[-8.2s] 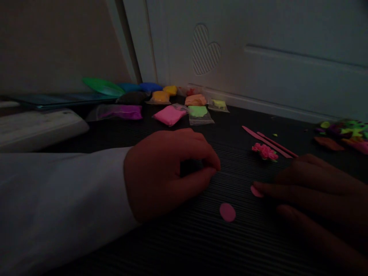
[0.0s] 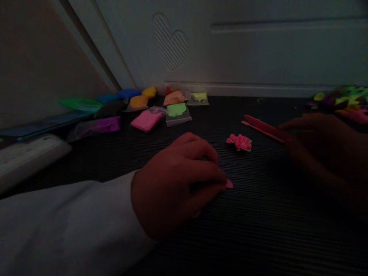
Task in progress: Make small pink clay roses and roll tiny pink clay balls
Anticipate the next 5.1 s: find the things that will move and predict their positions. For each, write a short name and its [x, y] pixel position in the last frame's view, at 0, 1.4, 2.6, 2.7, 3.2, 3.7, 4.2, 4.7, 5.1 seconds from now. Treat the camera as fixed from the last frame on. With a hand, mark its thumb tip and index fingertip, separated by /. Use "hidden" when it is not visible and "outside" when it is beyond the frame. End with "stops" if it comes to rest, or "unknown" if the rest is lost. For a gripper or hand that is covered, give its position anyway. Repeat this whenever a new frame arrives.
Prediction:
flat pink clay disc: [228, 184] [212, 194] [220, 231] [221, 235] [209, 180] [207, 183] stops
pink plastic clay knife: [269, 129] [266, 146] stops
left hand: [225, 183]/[228, 183] [200, 194]/[214, 194] unknown
right hand: [290, 147]/[279, 129] [279, 170]/[275, 166] [220, 250]/[230, 262] [222, 235]/[230, 244] [212, 190]/[213, 189] [214, 198]/[216, 192] [214, 199]/[216, 196] [211, 195]/[212, 194] [212, 196]/[211, 194]

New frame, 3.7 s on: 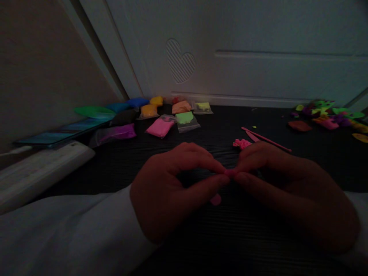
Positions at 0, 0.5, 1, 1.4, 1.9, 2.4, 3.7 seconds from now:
flat pink clay disc: [230, 173] [230, 175] [229, 174] [229, 175] [228, 177] [226, 190] hidden
left hand: [224, 181]/[226, 176] [225, 181]/[229, 174] [224, 183]/[227, 175] [221, 183]/[226, 180] [224, 183]/[226, 181] [204, 184]/[214, 184] [197, 207]/[210, 213]
right hand: [238, 182]/[237, 179] [238, 182]/[237, 181] [235, 180]/[234, 181] [235, 181]/[233, 181] [237, 179]/[233, 175] [228, 188]/[235, 194] [227, 196]/[233, 197]

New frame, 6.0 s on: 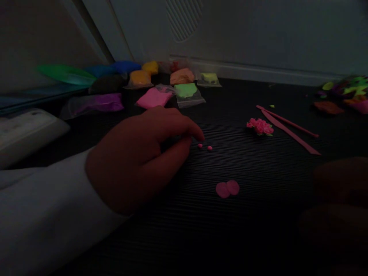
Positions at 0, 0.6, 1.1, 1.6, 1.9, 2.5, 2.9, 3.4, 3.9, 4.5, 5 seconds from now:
small pink clay piece: [210, 148] [210, 148] [210, 148] [210, 148] [210, 148] [212, 151] [219, 156] [218, 155] [220, 157] stops
left hand: [191, 141]/[203, 139] [193, 151]/[204, 148] [197, 151]/[206, 141] [201, 151]/[202, 148] [205, 149]/[198, 149] [200, 149]/[202, 147] [199, 149]/[203, 148] [198, 152]/[200, 149] stops

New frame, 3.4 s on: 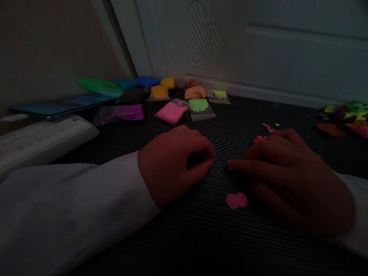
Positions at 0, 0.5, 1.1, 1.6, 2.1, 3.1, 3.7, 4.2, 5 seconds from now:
right hand: [251, 179]/[230, 168] [251, 184]/[231, 170] [252, 191]/[232, 176] [251, 191]/[230, 178] [253, 187]/[229, 175] [256, 188]/[231, 174] [255, 191]/[228, 175] [256, 184]/[231, 171] [257, 189]/[230, 178]

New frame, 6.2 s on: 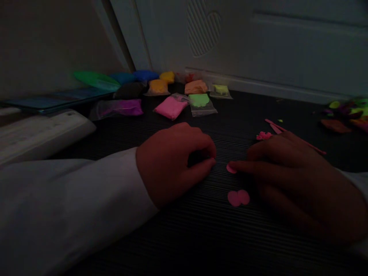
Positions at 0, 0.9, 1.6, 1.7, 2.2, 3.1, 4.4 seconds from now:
right hand: [257, 182]/[231, 167] [259, 188]/[233, 173] [257, 187]/[230, 170] [256, 189]/[230, 171] [260, 186]/[234, 170] [260, 186]/[233, 173] [267, 179]/[236, 170]

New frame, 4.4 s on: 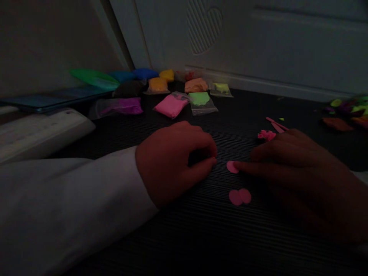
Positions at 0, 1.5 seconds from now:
left hand: [214, 162]/[213, 160] [220, 162]/[229, 155]
right hand: [269, 177]/[238, 168] [258, 166]/[240, 159]

